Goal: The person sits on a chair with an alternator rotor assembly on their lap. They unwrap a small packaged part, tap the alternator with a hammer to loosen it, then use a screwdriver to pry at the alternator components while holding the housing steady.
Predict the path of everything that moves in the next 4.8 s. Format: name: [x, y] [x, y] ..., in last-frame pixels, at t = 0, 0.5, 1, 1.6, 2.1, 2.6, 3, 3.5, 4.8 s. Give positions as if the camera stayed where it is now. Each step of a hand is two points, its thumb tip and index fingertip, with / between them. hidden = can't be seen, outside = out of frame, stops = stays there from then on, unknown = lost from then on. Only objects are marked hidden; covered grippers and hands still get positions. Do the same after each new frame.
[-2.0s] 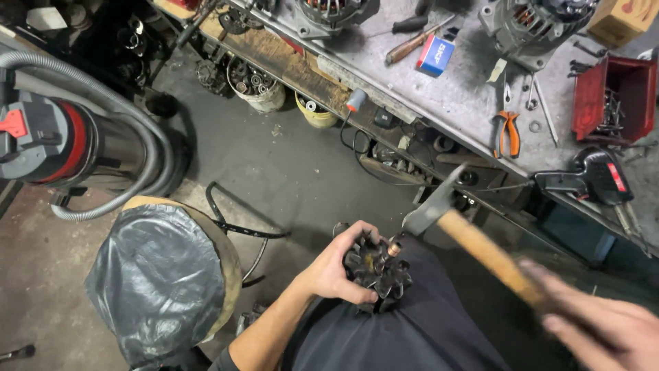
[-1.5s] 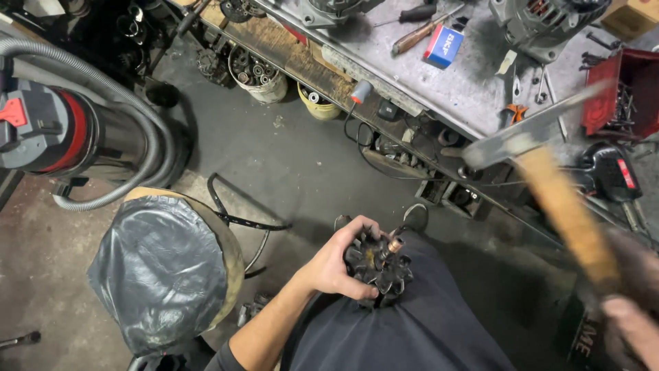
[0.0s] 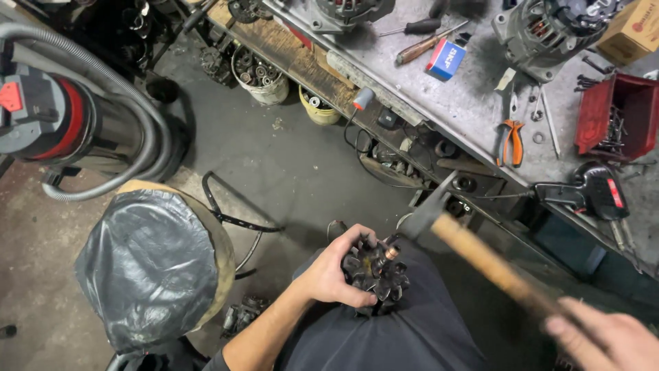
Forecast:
dark alternator rotor with copper slip rings: [376, 273] [375, 273] [376, 277] [380, 268] [378, 267] [380, 268] [382, 273] [397, 323] [389, 318]
wooden-handled hammer: [484, 260] [518, 247] [467, 275] [406, 200] [412, 192] [417, 190] [419, 189] [434, 209] [410, 224]
left hand: [371, 298]/[373, 245] [371, 299]/[374, 246] [369, 301]/[373, 247] [380, 302]/[379, 242] [380, 302]/[377, 239] [381, 301]/[376, 242] [383, 307]/[376, 247] [388, 348]/[401, 282] [386, 349]/[389, 282]
right hand: [549, 329]/[553, 306] [556, 328]/[554, 310] [538, 340]/[538, 325] [398, 287]/[415, 259] [395, 278]/[403, 250] [397, 279]/[405, 243] [403, 280]/[413, 247] [439, 300]/[440, 278] [411, 331]/[414, 282]

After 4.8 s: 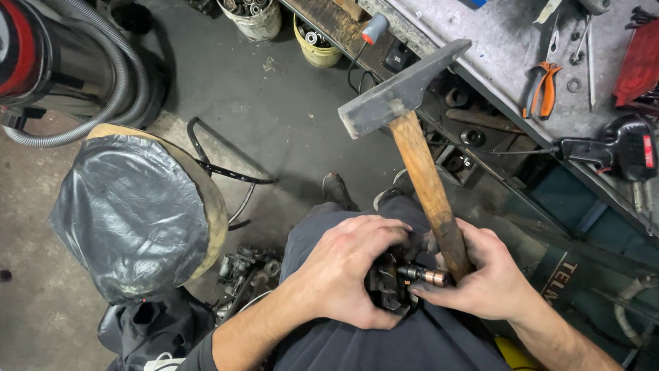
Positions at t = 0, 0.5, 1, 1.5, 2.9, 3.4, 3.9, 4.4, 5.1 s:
dark alternator rotor with copper slip rings: [397, 278] [395, 289] [397, 297] [407, 285] [402, 278] [405, 276] [395, 255] [400, 246] [405, 248]
wooden-handled hammer: [425, 177] [438, 186] [500, 170] [452, 171] [457, 166] [459, 164] [529, 220] [506, 268] [499, 259]
left hand: [395, 311]/[402, 242] [389, 313]/[403, 249] [386, 328]/[390, 272] [410, 318]/[411, 258] [401, 312]/[407, 261] [403, 312]/[408, 258] [400, 296]/[393, 217] [409, 282]/[400, 204] [413, 283]/[405, 207]
right hand: [419, 291]/[425, 241] [433, 315]/[439, 252] [473, 269]/[475, 238] [441, 235]/[443, 222] [431, 240]/[444, 231] [431, 239]/[445, 230] [564, 307]/[565, 276] [612, 311]/[619, 292] [558, 332]/[568, 315]

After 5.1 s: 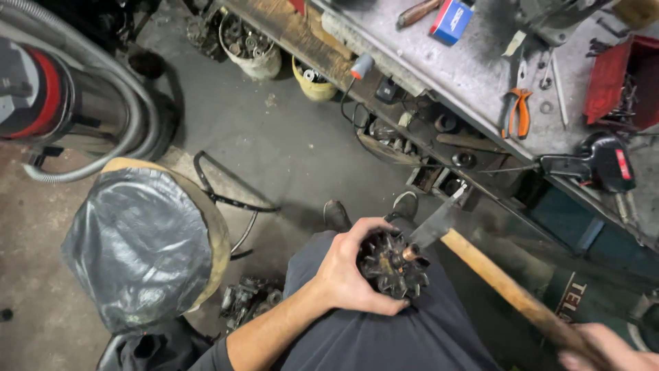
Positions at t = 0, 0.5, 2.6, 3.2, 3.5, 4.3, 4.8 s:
dark alternator rotor with copper slip rings: [393, 264] [390, 260] [373, 241] [365, 269] [355, 265] stops
wooden-handled hammer: [498, 280] [556, 242] [637, 241] [486, 250] [479, 247] [454, 234] [472, 230]
left hand: [402, 298]/[393, 225] [398, 295]/[388, 223] [358, 264]/[371, 194] [347, 278]/[376, 245] [326, 259]/[365, 238] [314, 251]/[364, 240] [323, 253]/[364, 245]
right hand: [564, 355]/[573, 337] [582, 323]/[592, 316] [590, 336]/[599, 312] [553, 327]/[550, 282] [554, 329]/[543, 280] [517, 311]/[514, 257] [541, 298]/[531, 246]

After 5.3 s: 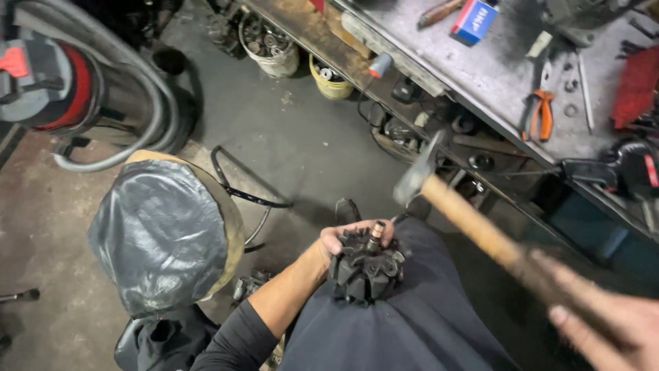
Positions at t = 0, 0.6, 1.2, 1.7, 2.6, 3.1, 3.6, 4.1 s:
dark alternator rotor with copper slip rings: [367, 266] [368, 266] [378, 267] [381, 277] [373, 276] [366, 273] [367, 274] [379, 248]
wooden-handled hammer: [482, 233] [483, 235] [540, 204] [406, 180] [415, 181] [564, 207] [489, 266] [618, 206]
left hand: [338, 250]/[383, 243] [336, 252]/[380, 243] [367, 282]/[391, 237] [384, 313]/[379, 254] [373, 307]/[375, 252] [365, 295]/[372, 246] [365, 293]/[377, 232] [378, 268]/[394, 220]
right hand: [560, 312]/[550, 260] [565, 320]/[560, 268] [605, 306]/[618, 245] [432, 291]/[456, 224] [458, 261]/[459, 224] [570, 325]/[577, 274] [562, 354]/[554, 304] [620, 293]/[636, 256]

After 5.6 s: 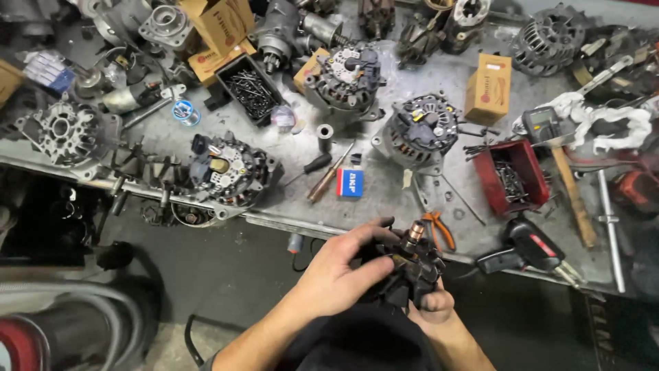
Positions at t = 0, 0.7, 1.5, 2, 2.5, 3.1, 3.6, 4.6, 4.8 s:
dark alternator rotor with copper slip rings: [409, 268] [377, 302] [362, 314] [362, 312] [312, 299] [299, 292] [307, 278] [303, 282] [302, 283]
orange and black long-nose pliers: [432, 220] [432, 220] [432, 220] [432, 220] [432, 220] [425, 238] [374, 364] outside outside
left hand: [386, 264]/[393, 235] [353, 315]/[370, 281] [334, 323]/[350, 294] [329, 314]/[344, 282] [289, 294]/[328, 253] [297, 327]/[300, 262] [321, 312]/[288, 257] [321, 309]/[287, 272] [320, 311]/[287, 274]
right hand: [428, 304]/[400, 253] [345, 328]/[403, 273] [333, 333]/[382, 281] [334, 338]/[385, 282] [379, 276]/[385, 264] [428, 245]/[433, 236] outside outside outside

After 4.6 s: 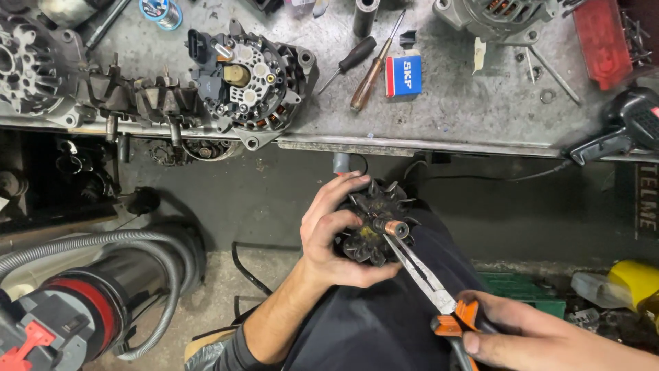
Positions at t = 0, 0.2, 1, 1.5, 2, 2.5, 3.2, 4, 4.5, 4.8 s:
dark alternator rotor with copper slip rings: [375, 225] [374, 227] [353, 237] [338, 297] [330, 317] [355, 303] [358, 299] [360, 294] stops
orange and black long-nose pliers: [445, 305] [443, 307] [505, 117] [457, 99] stops
black-handled screwdriver: [348, 62] [348, 62] [348, 62] [320, 72] [377, 103] [387, 324] [399, 305] [392, 307] [392, 307] [395, 302]
left hand: [399, 253]/[357, 217] [399, 254]/[356, 220] [328, 253]/[351, 188] [291, 296]/[342, 247] [291, 341]/[339, 281] [336, 337]/[353, 273] [341, 333]/[356, 268] [347, 328]/[361, 265] stops
right hand: [474, 337]/[459, 312] [473, 342]/[459, 315] [492, 136]/[513, 121] [346, 62]/[346, 56] [415, 83]/[433, 69] [465, 319]/[433, 295] [497, 324]/[438, 298] [486, 330]/[436, 300] [488, 333]/[432, 297] [500, 330]/[437, 294]

